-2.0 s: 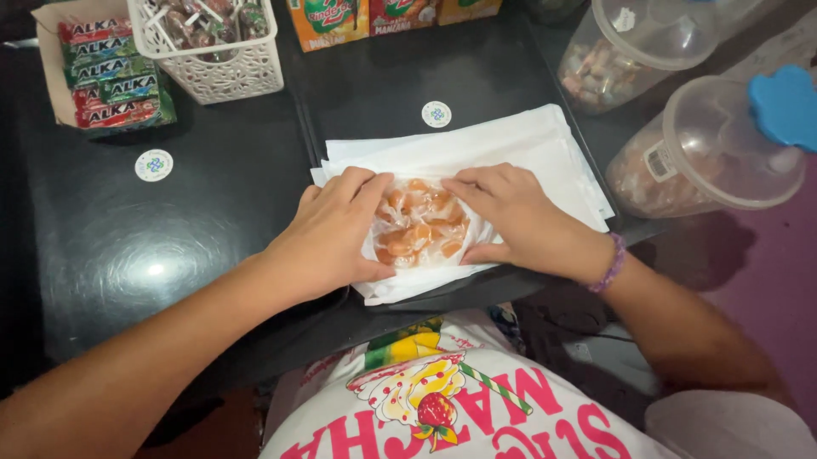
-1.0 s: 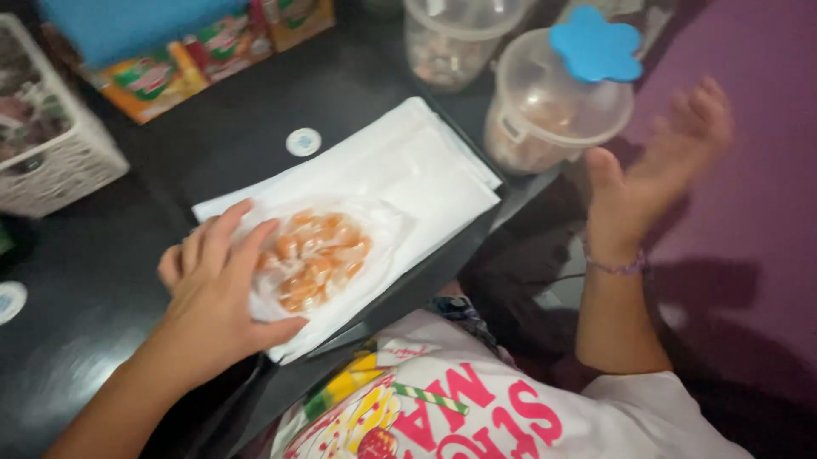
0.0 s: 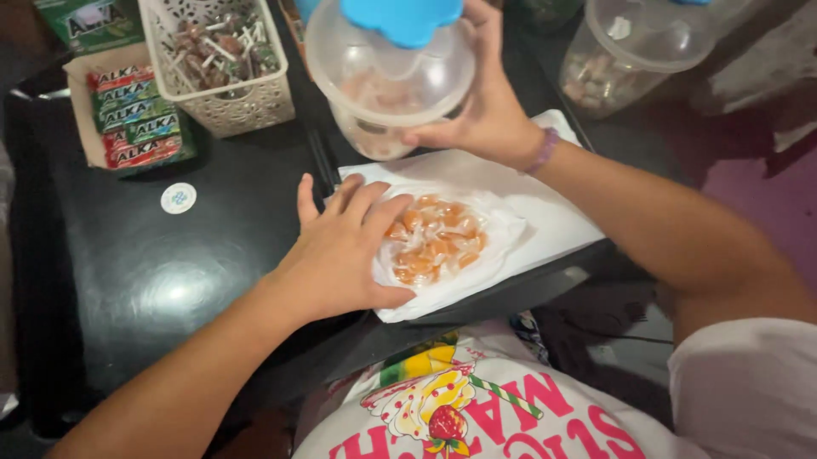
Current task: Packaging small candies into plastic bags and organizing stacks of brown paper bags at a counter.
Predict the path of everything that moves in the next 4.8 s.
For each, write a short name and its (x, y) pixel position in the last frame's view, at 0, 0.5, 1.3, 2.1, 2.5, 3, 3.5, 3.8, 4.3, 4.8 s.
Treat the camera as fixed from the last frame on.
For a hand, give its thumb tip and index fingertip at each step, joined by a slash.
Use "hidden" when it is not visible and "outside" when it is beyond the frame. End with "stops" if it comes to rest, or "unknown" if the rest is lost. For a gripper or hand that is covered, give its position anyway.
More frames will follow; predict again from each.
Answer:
clear plastic jar of orange candies: (387, 83) (357, 85) stops
clear lid with blue flower knob: (393, 45) (356, 42) (466, 101) (437, 103) stops
white plastic bag: (444, 242) (440, 243) (442, 242) (442, 240) (416, 263) (442, 237) (440, 248) (443, 237) (418, 264) (443, 238)
left hand: (405, 301)/(405, 199) (404, 304)/(403, 203) (408, 301)/(384, 196) stops
right hand: (413, 141)/(465, 2) (363, 67)/outside (471, 103)/(482, 61) (419, 98)/(422, 101) (391, 251)/(388, 233) (409, 114)/(412, 100) (408, 199)/(402, 193) (403, 82)/(406, 67) (395, 252)/(384, 239) (391, 105)/(371, 56)

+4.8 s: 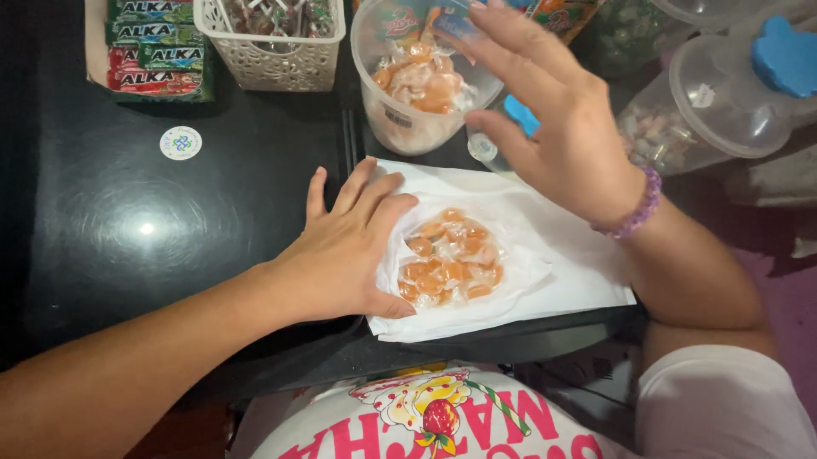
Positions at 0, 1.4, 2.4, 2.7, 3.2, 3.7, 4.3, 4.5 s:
white plastic bag: (462, 259) (458, 265) (455, 264) (462, 260) (452, 272) (459, 261) (451, 269) (460, 260)
right hand: (465, 109)/(465, 51) (458, 210)/(455, 202) (458, 193)/(454, 193) (463, 137)/(463, 145) (463, 249)/(471, 244) (475, 120)/(478, 85) (473, 252)/(480, 247) (482, 171)/(495, 171)

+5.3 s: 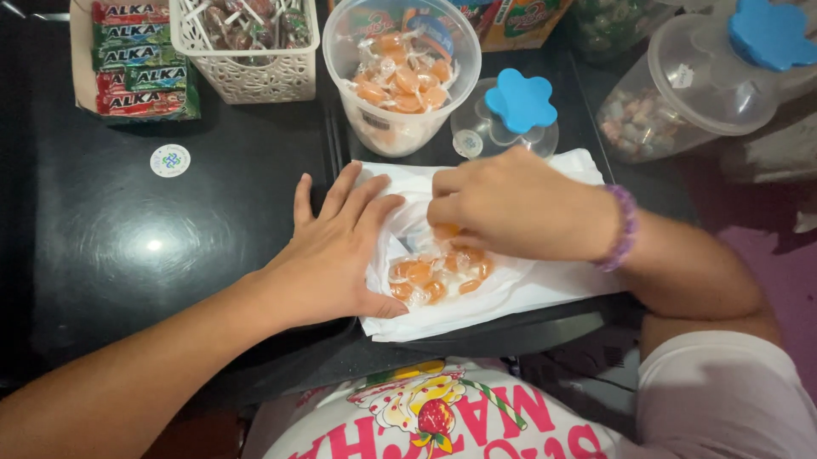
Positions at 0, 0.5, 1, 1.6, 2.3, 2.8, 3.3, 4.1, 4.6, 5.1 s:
right hand: (453, 240)/(456, 221) (463, 199)/(458, 191) (444, 228)/(441, 222) (467, 201)/(470, 203) (447, 114)/(443, 72) (465, 251)/(461, 237) (454, 233)/(463, 226) (469, 99)/(491, 88) (478, 50)/(498, 46) (431, 249)/(424, 236)

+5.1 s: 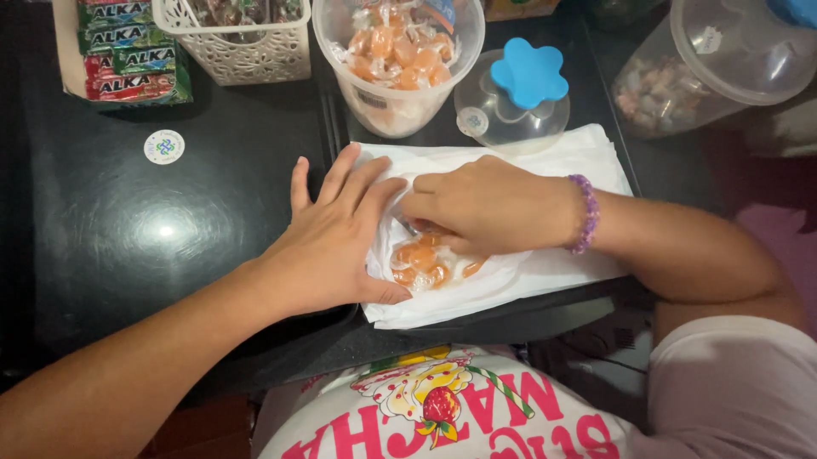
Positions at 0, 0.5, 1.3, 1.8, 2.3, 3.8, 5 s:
white plastic bag: (447, 258) (454, 244) (454, 244) (437, 260) (454, 240) (445, 254) (452, 241)
right hand: (433, 233)/(426, 220) (463, 80)/(471, 67) (444, 98)/(468, 74) (436, 262)/(433, 251) (436, 156)/(439, 154) (455, 239)/(455, 232) (472, 199)/(464, 200)

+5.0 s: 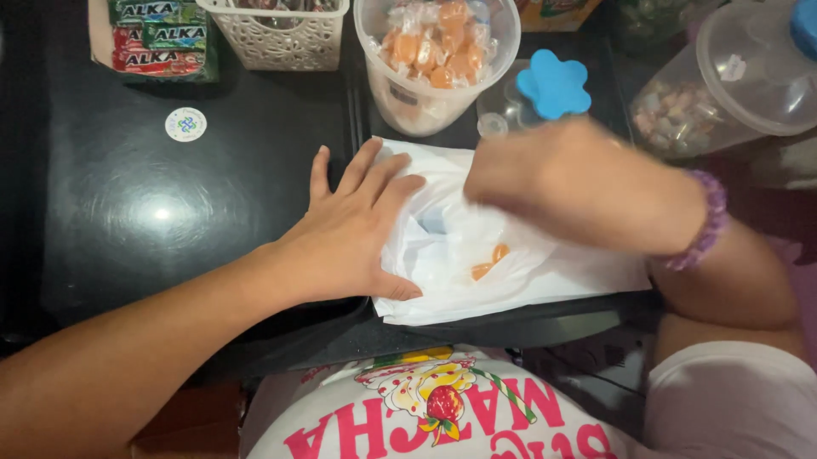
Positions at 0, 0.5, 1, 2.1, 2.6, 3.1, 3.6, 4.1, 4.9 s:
white plastic bag: (466, 242) (461, 245) (468, 237) (468, 239) (490, 238) (565, 218) (546, 234) (538, 162) (558, 250)
left hand: (408, 300)/(416, 181) (409, 299)/(415, 181) (411, 299)/(417, 182) (410, 299)/(417, 182) (460, 248)/(477, 193) (577, 222)/(590, 225) (543, 211)/(552, 210) (346, 71)/outside (357, 99)/(352, 118)
right hand: (495, 201)/(486, 202) (471, 225)/(459, 217) (534, 114)/(523, 102) (515, 43)/(507, 30) (673, 196)/(674, 182) (654, 279)/(674, 247) (575, 252)/(586, 248) (653, 241)/(666, 249) (717, 312)/(728, 305)

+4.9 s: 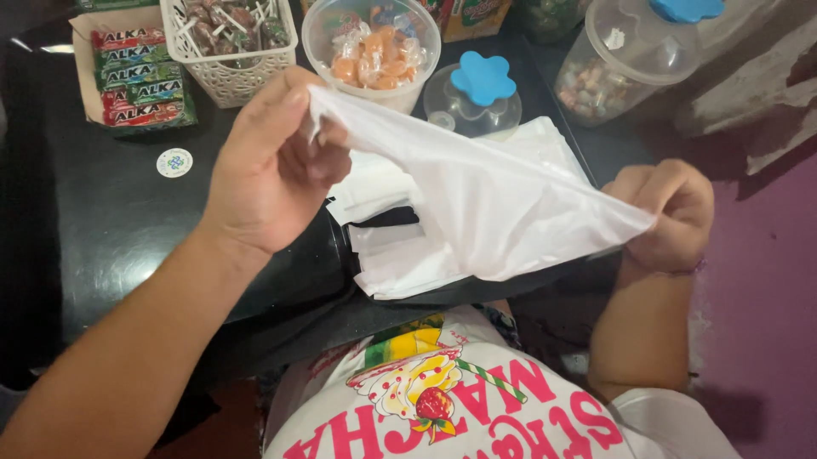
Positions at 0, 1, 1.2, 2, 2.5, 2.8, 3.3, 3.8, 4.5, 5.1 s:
white plastic bag: (492, 198) (458, 220) (473, 188) (460, 218) (457, 180) (466, 193) (493, 199) (487, 174) (521, 211) (494, 207)
left hand: (311, 103)/(311, 119) (284, 124)/(259, 163) (266, 100)/(273, 89) (430, 174)/(447, 169) (352, 134)/(366, 91) (368, 122)/(395, 130) (346, 170)/(340, 176) (369, 144)/(353, 116) (395, 227)/(393, 236) (381, 217)/(372, 216)
right hand: (634, 230)/(643, 224) (573, 229)/(560, 228) (601, 179)/(572, 198) (524, 258)/(512, 216) (565, 200)/(592, 181) (586, 166)/(613, 153) (622, 130)/(629, 148) (632, 127)/(630, 138) (636, 126)/(622, 129) (572, 137)/(587, 107)

